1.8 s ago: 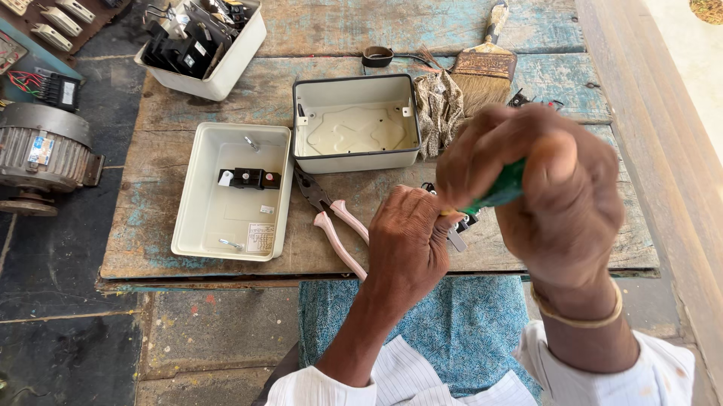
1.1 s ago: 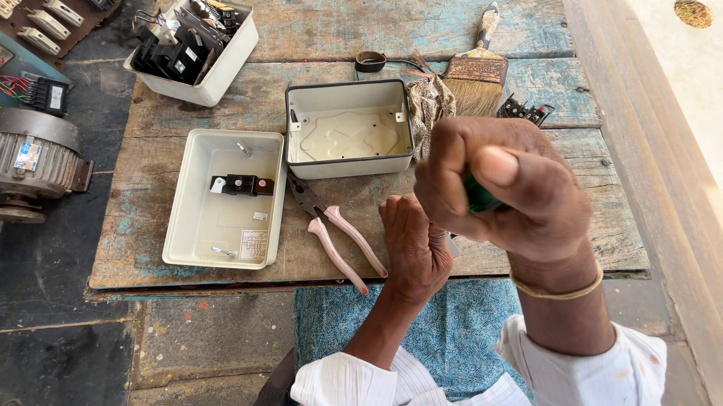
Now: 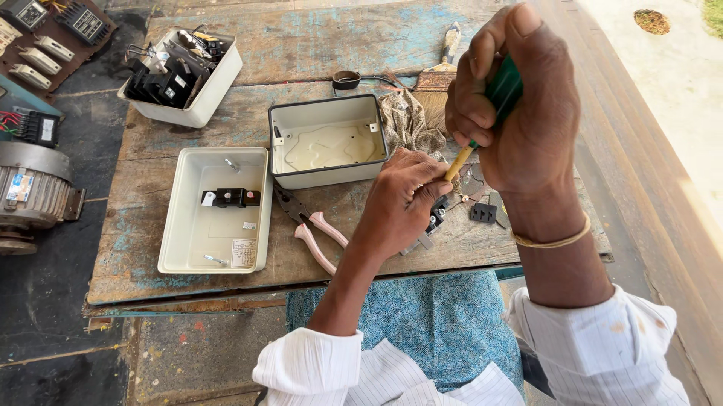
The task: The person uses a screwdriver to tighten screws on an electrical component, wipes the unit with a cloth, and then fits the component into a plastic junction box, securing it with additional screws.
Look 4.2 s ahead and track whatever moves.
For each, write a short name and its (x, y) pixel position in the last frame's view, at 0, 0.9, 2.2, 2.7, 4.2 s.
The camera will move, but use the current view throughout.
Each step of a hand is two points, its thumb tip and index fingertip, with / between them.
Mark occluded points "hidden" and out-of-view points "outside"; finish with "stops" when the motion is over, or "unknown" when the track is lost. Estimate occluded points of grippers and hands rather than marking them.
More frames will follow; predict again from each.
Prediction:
right hand: (540, 18)/(486, 81) (545, 39)/(493, 88) (460, 166)/(454, 149) (450, 165)/(456, 156) (447, 161)/(452, 157)

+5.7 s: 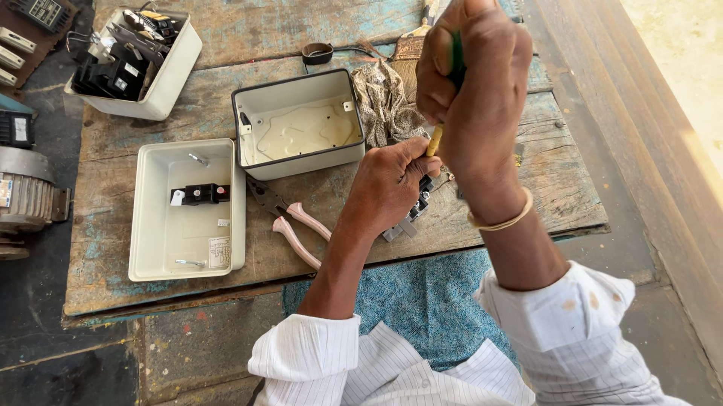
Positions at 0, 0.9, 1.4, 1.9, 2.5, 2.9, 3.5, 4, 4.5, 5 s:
green-handled screwdriver: (445, 107) (449, 102) (449, 101) (509, 88) (500, 157) (475, 168) (462, 162) stops
black contactor with metal strip: (417, 203) (418, 204) (417, 204) (410, 201) (395, 212) stops
left hand: (440, 158)/(436, 158) (439, 164)/(434, 163) (439, 165)/(434, 164) (420, 163)/(417, 144) (421, 242)/(373, 187) (420, 243)/(372, 185) (417, 248)/(366, 188) (407, 257)/(372, 192) (395, 245)/(367, 191) (393, 243)/(365, 194)
right hand: (491, 19)/(445, 89) (465, 20)/(459, 95) (496, 20)/(448, 90) (568, 12)/(542, 68) (531, 149)/(555, 151) (490, 175)/(506, 168) (401, 239)/(418, 189) (395, 248)/(424, 184) (392, 251)/(423, 183) (416, 200)/(413, 186)

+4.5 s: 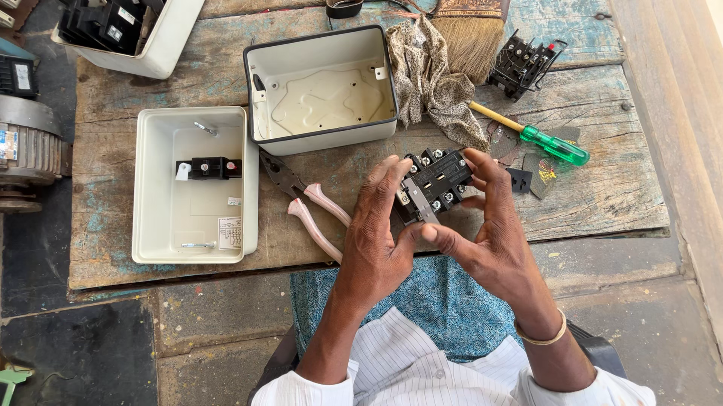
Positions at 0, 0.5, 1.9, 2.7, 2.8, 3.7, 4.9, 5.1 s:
black contactor with metal strip: (432, 186) (429, 186) (424, 179) (439, 220) (439, 221) (421, 176) stops
patterned cloth rag: (432, 80) (432, 80) (432, 80) (432, 80) (432, 80) (432, 80) (452, 25) (433, 16)
left hand: (429, 224)/(403, 161) (426, 221)/(399, 163) (419, 204)/(394, 157) (439, 274)/(391, 193) (439, 275)/(395, 193) (423, 204)/(383, 148) stops
right hand: (427, 234)/(470, 151) (460, 174)/(458, 156) (452, 194)/(456, 151) (451, 254)/(470, 196) (451, 256)/(471, 197) (429, 169)/(440, 144) (474, 20)/outside (470, 52)/outside

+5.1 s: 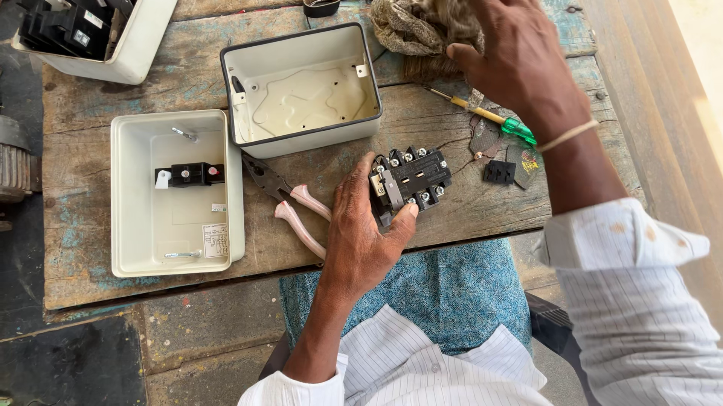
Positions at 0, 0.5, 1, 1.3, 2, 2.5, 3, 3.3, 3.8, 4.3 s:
black contactor with metal strip: (409, 183) (412, 193) (412, 188) (424, 207) (434, 238) (455, 171) (453, 162) stops
patterned cloth rag: (420, 23) (442, 33) stops
beige junction box with black rim: (302, 89) (302, 89) (302, 89) (302, 89) (302, 89) (302, 89) (302, 89) (308, 96) (318, 108) (328, 118)
left hand: (411, 212)/(368, 154) (366, 152)/(349, 117) (415, 198)/(377, 158) (434, 238)/(395, 191) (451, 278)/(426, 249) (461, 197)/(421, 145) (392, 156)/(333, 124) (375, 139)/(341, 134) (367, 164)/(348, 166) (344, 194)/(335, 185)
right hand: (456, 56)/outside (473, 172)/(475, 161) (508, 150)/(494, 157) (449, 218)/(444, 184) (460, 268)/(464, 209) (469, 177)/(478, 159) (478, 151)/(486, 148) (480, 154)/(493, 145) (501, 170)/(509, 153) (413, 207)/(499, 146)

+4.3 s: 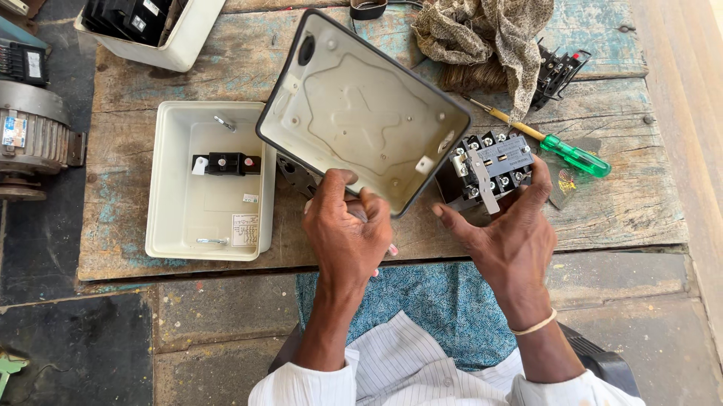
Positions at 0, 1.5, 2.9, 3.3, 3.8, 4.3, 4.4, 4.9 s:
black contactor with metal strip: (486, 169) (425, 110) stops
beige junction box with black rim: (364, 115) (482, 256) (452, 222) (421, 211) (413, 203) stops
pink-handled pliers: (311, 203) (311, 203) (326, 202) stops
small metal screw: hidden hidden hidden hidden (455, 216) (440, 223) stops
left hand: (371, 192)/(363, 182) (435, 212)/(464, 202) (382, 274)/(371, 260) (415, 273)/(346, 223) (430, 237)/(431, 211) (432, 227)/(430, 214) (434, 226)/(432, 217) (434, 226)/(425, 215)
right hand: (438, 212)/(533, 159) (588, 213)/(557, 188) (499, 246)/(531, 208) (505, 228)/(512, 211) (472, 210)/(442, 188) (452, 223)/(424, 184) (452, 224)/(423, 189) (450, 233)/(434, 217)

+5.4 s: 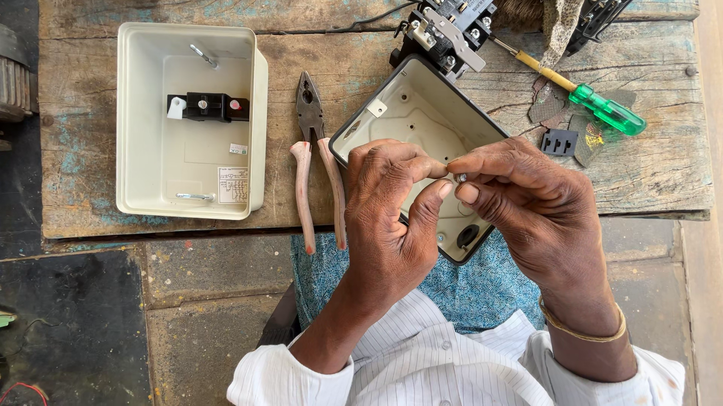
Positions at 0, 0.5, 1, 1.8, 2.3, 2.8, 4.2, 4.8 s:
beige junction box with black rim: (427, 150) (427, 150) (427, 150) (429, 152) (451, 148) (466, 152) stops
small metal screw: (461, 177) (460, 181) (457, 180) (455, 148) (460, 148) (469, 153) stops
left hand: (449, 184)/(441, 171) (455, 185)/(448, 174) (452, 186)/(444, 184) (370, 130)/(354, 104) (403, 124)/(400, 115) (436, 148)/(430, 131) (422, 155)/(419, 132) (418, 155)/(416, 136)
right hand: (461, 197)/(458, 170) (459, 200)/(458, 173) (469, 196)/(464, 171) (462, 157)/(461, 147) (468, 161)/(465, 141) (472, 168)/(477, 145) (470, 168)/(477, 149) (474, 170)/(479, 151)

